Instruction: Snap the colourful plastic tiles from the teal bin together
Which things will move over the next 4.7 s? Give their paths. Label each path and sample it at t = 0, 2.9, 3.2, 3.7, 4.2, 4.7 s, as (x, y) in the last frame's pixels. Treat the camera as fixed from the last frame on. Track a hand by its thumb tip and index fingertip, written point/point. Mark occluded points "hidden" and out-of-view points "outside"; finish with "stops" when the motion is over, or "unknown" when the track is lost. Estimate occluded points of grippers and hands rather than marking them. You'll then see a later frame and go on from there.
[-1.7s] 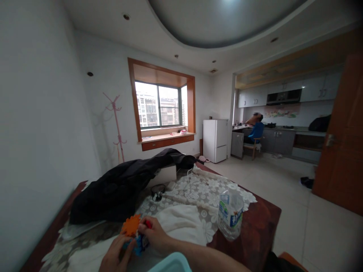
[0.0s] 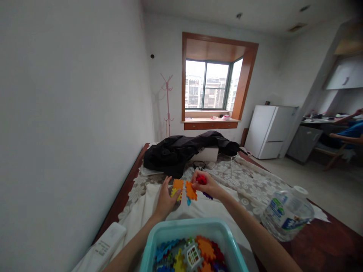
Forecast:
joined orange and cyan tiles: hidden (184, 184) (189, 186) (189, 188) (190, 189) (190, 191)
joined dark grey tiles: hidden (179, 193) (183, 186) (187, 189) (186, 190) (183, 192)
left hand: (179, 189)/(172, 177) (187, 198)/(182, 192) (187, 196)/(184, 186) (184, 192)/(185, 186) (184, 192)/(186, 188) (186, 197)/(184, 185)
right hand: (191, 188)/(196, 186) (182, 196)/(186, 197) (186, 197)/(190, 194) (186, 201)/(186, 196) (184, 206)/(182, 205) (184, 204)/(183, 205)

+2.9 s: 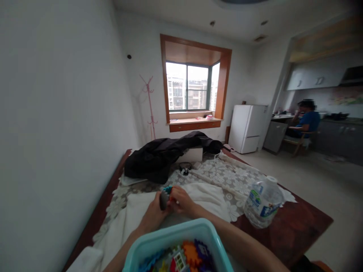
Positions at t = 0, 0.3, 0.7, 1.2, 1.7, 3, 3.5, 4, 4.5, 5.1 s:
red window tile: hidden hidden hidden hidden hidden hidden hidden hidden (164, 214) (164, 206)
joined orange and cyan tiles: (168, 190) (174, 191) (174, 193) (175, 194) (175, 196) (170, 190) (169, 196) (168, 197) (169, 199) (169, 195)
joined orange and yellow tiles: hidden (172, 205) (173, 204) (172, 208) (176, 205) (164, 210) (167, 213) (165, 214) (170, 217) (171, 205)
joined dark grey tiles: (163, 200) (168, 192) (172, 194) (171, 196) (167, 198) (164, 192) (162, 193) (160, 194) (158, 193) (158, 191)
left hand: (172, 204)/(167, 199) (172, 202)/(169, 192) (168, 199)/(170, 192) (169, 198)/(171, 194) (171, 204)/(169, 191) unknown
right hand: (167, 203)/(172, 203) (171, 203)/(175, 199) (171, 208)/(172, 202) (169, 213)/(168, 213) (169, 211)/(169, 212) (168, 215)/(165, 206) (166, 216)/(165, 214) (166, 217)/(162, 217) (171, 220)/(163, 213) (175, 195)/(173, 191)

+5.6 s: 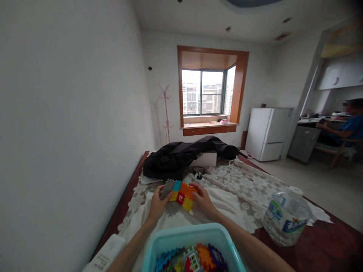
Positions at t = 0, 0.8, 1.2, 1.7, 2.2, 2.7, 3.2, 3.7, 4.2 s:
red window tile: (180, 199) (184, 204) (182, 209) (183, 213) (184, 212) (183, 208) (186, 201) (190, 199) (192, 202)
yellow plastic tile: (174, 196) (177, 203) (176, 206) (177, 209) (178, 209) (176, 204) (178, 202) (184, 204) (186, 204)
joined orange and cyan tiles: (181, 187) (181, 193) (182, 195) (184, 198) (184, 198) (184, 193) (185, 189) (187, 190) (188, 189)
joined orange and yellow tiles: (189, 199) (194, 197) (193, 198) (196, 196) (200, 221) (210, 253) stops
joined dark grey tiles: (167, 190) (169, 195) (170, 193) (171, 194) (171, 194) (169, 192) (171, 194) (173, 197) (172, 199)
light grey plastic tile: hidden (176, 214) (172, 219) (173, 222) hidden hidden hidden hidden hidden
left hand: (171, 192)/(167, 187) (176, 196)/(175, 197) (175, 194)/(172, 195) (176, 194)/(173, 198) (175, 194)/(173, 193) (172, 192)/(171, 192) unknown
right hand: (192, 192)/(189, 186) (192, 189)/(192, 192) (192, 189)/(192, 194) (194, 187)/(196, 194) (194, 219)/(196, 222) (179, 198)/(180, 182) (187, 194)/(187, 189) (188, 192)/(188, 188) (188, 193)/(190, 189)

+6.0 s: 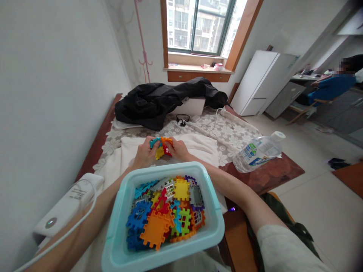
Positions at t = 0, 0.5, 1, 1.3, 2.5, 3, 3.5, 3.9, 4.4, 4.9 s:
red window tile: (168, 150) (167, 151) (165, 154) (158, 159) hidden (160, 159) (160, 148) (168, 140) (165, 144) (165, 145)
yellow plastic tile: (159, 153) (161, 156) (160, 155) (155, 163) hidden (156, 162) (156, 151) (157, 143) stops
joined orange and cyan tiles: (161, 141) (162, 141) (164, 142) (165, 141) (174, 156) (175, 202) stops
left hand: (159, 142)/(156, 142) (162, 146)/(158, 138) (161, 147)/(160, 144) (166, 148)/(161, 146) unknown
right hand: (164, 143)/(165, 144) (164, 143)/(165, 140) (166, 139)/(170, 147) (169, 138)/(170, 145) (174, 159)/(164, 149) (159, 149)/(165, 148) (158, 154)/(158, 147) (163, 142)/(162, 139) (164, 146)/(162, 146) unknown

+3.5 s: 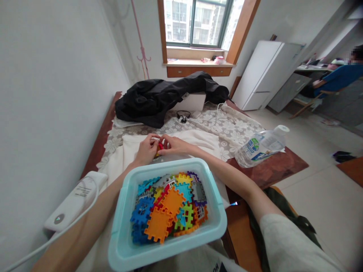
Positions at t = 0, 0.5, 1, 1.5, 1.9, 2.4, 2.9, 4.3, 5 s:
red window tile: (161, 145) (168, 137) (166, 141) (166, 142) (167, 142) (166, 141) (169, 138) (174, 134) (172, 134)
yellow plastic tile: (158, 149) (158, 140) stops
right hand: (159, 152)/(160, 145) (164, 139)/(163, 136) (165, 143)/(163, 143) unknown

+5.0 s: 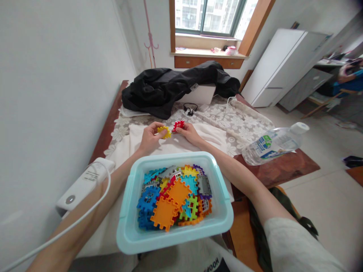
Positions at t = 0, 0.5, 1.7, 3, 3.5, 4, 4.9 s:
red window tile: (179, 126) (177, 129) (176, 183) (180, 119) (182, 122) (184, 122) (190, 123)
yellow plastic tile: (164, 132) (181, 177) hidden hidden hidden hidden hidden
light grey plastic tile: (176, 137) hidden hidden (161, 120) (160, 119) (165, 121) (174, 128)
left hand: (170, 131)/(165, 130) (177, 176)/(186, 172) (176, 167)/(184, 165) (169, 119)/(153, 124) (168, 123)/(150, 128) (172, 134)/(158, 133) (178, 152)/(175, 110)
right hand: (174, 130)/(176, 131) (173, 133)/(174, 133) (177, 195)/(178, 191) (181, 114)/(169, 109) (190, 127)/(171, 107) (188, 143)/(173, 106) (190, 149)/(180, 108)

